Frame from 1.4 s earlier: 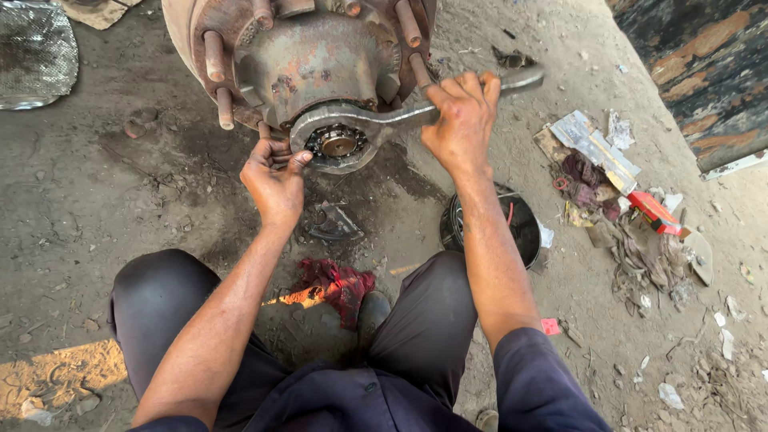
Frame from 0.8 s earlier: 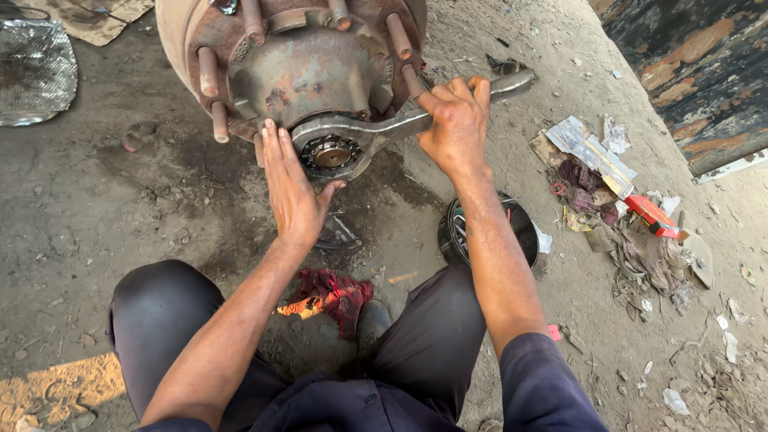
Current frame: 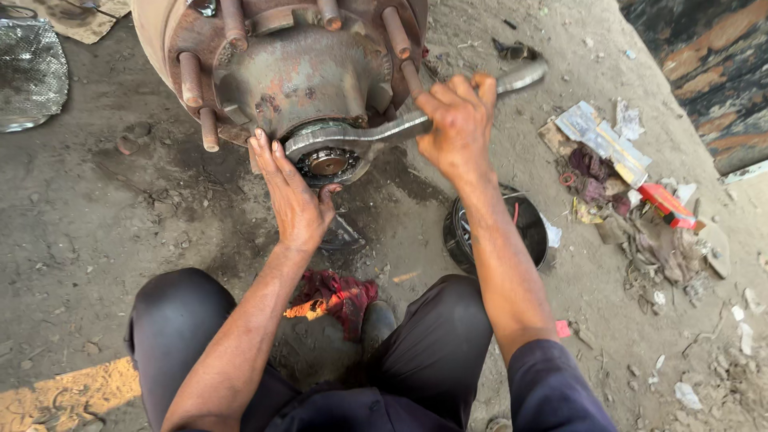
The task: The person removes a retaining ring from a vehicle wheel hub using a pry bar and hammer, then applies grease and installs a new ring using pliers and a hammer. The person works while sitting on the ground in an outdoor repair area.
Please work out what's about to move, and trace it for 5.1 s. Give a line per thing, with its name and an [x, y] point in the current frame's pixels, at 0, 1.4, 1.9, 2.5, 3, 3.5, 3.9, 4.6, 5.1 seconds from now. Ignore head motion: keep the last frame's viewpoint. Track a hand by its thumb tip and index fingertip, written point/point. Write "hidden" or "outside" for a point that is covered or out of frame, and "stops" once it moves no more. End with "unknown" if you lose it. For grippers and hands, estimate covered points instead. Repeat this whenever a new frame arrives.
large steel ring wrench: [406, 125] [392, 126] [387, 121] [376, 110] [399, 122] stops
hammer with orange handle: hidden hidden hidden [487, 256] [497, 255] [565, 201] [541, 127] [619, 77] [717, 14]
left hand: [331, 182]/[273, 140] [343, 178]/[288, 144] [344, 173]/[283, 127] [311, 196]/[246, 160] [337, 181]/[277, 148] [350, 178]/[304, 145] [352, 177]/[316, 142] [350, 176]/[320, 141] [349, 176]/[322, 136]
right hand: [425, 121]/[417, 98] [452, 117]/[446, 86] [446, 105]/[444, 74] [501, 202]/[531, 199] [482, 234]/[481, 237] [563, 219]/[528, 211] [538, 172]/[521, 189] outside [686, 60]/[636, 113]

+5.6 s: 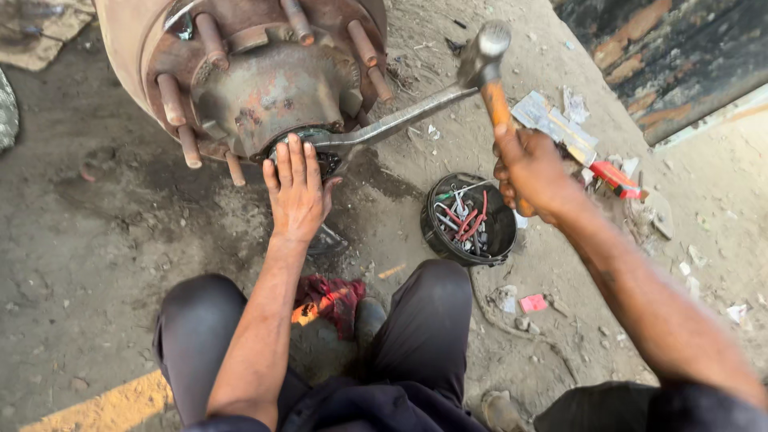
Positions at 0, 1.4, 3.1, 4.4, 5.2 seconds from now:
large steel ring wrench: [384, 126] [379, 128] [392, 144] [376, 139] [377, 138]
hammer with orange handle: [497, 106] [508, 135] [505, 137] [496, 137] [665, 54]
left hand: [336, 174]/[304, 139] [331, 178]/[311, 139] [335, 183]/[316, 155] [328, 176]/[315, 141] [327, 179]/[309, 141]
right hand: [499, 110]/[499, 145] [513, 143]/[517, 172] [510, 158]/[510, 191] [497, 154]/[498, 188] [629, 108]/[603, 129]

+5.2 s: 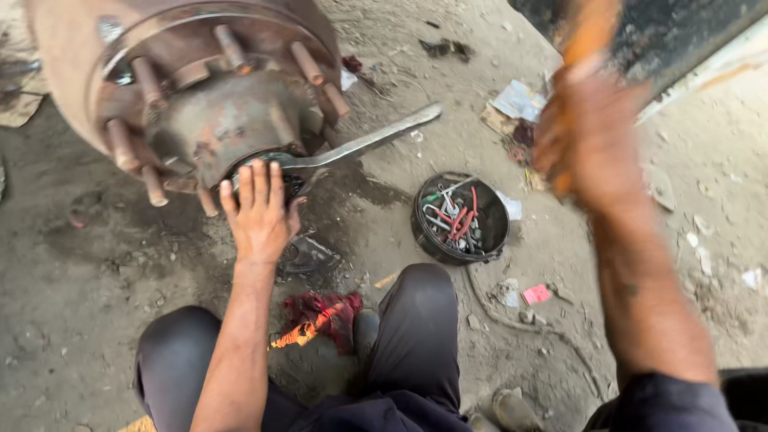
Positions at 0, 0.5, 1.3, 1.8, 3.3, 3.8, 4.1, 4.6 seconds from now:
large steel ring wrench: [348, 150] [341, 148] [347, 154] [342, 149] [334, 154] stops
hammer with orange handle: [588, 42] [448, 143] [532, 80] [445, 148] [462, 238] [457, 238] [454, 238] [450, 238]
left hand: [299, 198]/[273, 163] [299, 196]/[277, 159] [297, 200]/[280, 162] [296, 194]/[277, 153] [300, 204]/[278, 162] [106, 148]/[110, 174] [131, 153]/[154, 159] [128, 160]/[141, 166]
right hand: [568, 97]/[550, 121] [456, 164]/[458, 192] [530, 130]/[522, 156] [452, 160]/[454, 185] [443, 226]/[462, 220] [308, 132]/[304, 138] [313, 144]/[310, 131] [310, 148]/[312, 140]

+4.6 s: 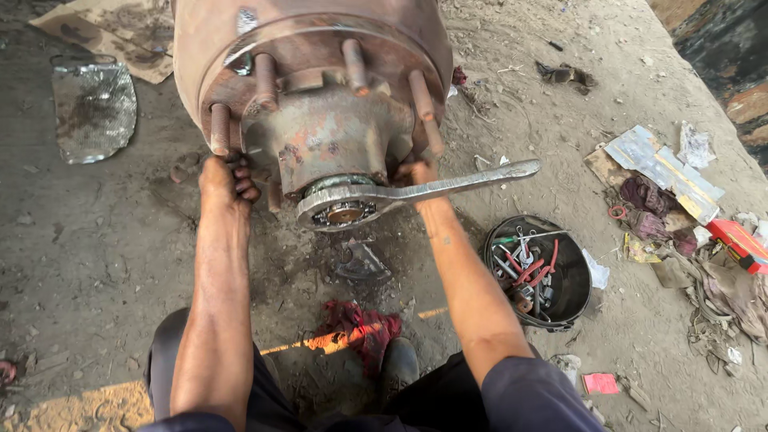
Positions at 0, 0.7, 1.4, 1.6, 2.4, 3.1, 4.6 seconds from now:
rusty wheel hub with brake drum: [318, 96] [329, 95] [330, 85] [324, 76] [315, 87] [316, 96] [318, 103]
left hand: [227, 144]/[237, 152] [349, 63]/[341, 66] [330, 65]/[314, 68] [270, 70]/[261, 88] [298, 168]/[319, 183] [305, 171]/[324, 180] [327, 200]/[300, 167]
right hand: [399, 164]/[402, 155] [279, 166]/[261, 167] [288, 173]/[279, 177] [322, 177]/[305, 173] [440, 100]/[433, 119] [436, 104]/[430, 118] [520, 178]/[472, 171]

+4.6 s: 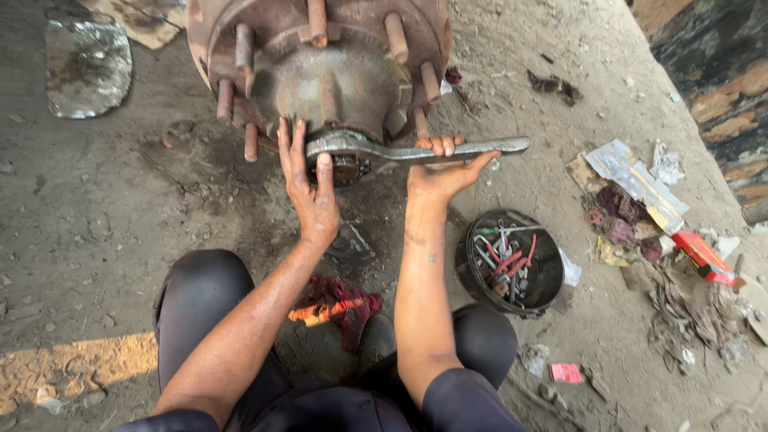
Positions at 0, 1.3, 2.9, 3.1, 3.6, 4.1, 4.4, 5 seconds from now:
large steel ring wrench: [414, 155] [421, 159] [418, 160] [413, 159] [416, 160] [429, 226] [482, 286] [531, 304]
left hand: [324, 154]/[301, 121] [368, 186]/[332, 140] [364, 185]/[315, 143] [370, 183]/[321, 142] [367, 185]/[322, 140] [358, 217]/[308, 158] [323, 193]/[292, 147] [332, 179]/[295, 138]
right hand: [504, 157]/[461, 147] [568, 68]/[594, 45] [613, 25]/[601, 20] [474, 114]/[468, 119] [435, 177]/[450, 157] [458, 238]/[487, 229] [474, 300]/[494, 300] [519, 295]/[512, 307]

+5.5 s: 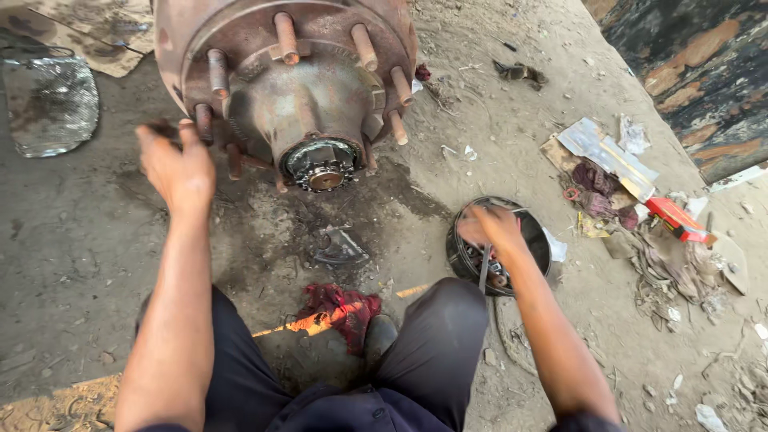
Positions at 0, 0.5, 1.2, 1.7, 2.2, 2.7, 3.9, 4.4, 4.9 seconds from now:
rusty wheel hub with brake drum: [294, 74] [296, 72] [303, 84] [292, 66] [294, 56] [295, 78] [313, 95] stops
left hand: [186, 120]/[161, 126] [207, 98]/[206, 122] [213, 129]/[232, 156] [335, 136]/[354, 139] [342, 130]/[360, 136] [242, 147]/[244, 154] [358, 252]/[342, 257] [77, 418]/[61, 407] outside
right hand: [475, 205]/[468, 211] [396, 106]/[388, 114] [407, 80]/[401, 102] [265, 25]/[291, 42] [267, 31]/[289, 45] [406, 70]/[398, 92] [264, 229]/[257, 238] [293, 251]/[288, 260] [310, 261]/[307, 271]

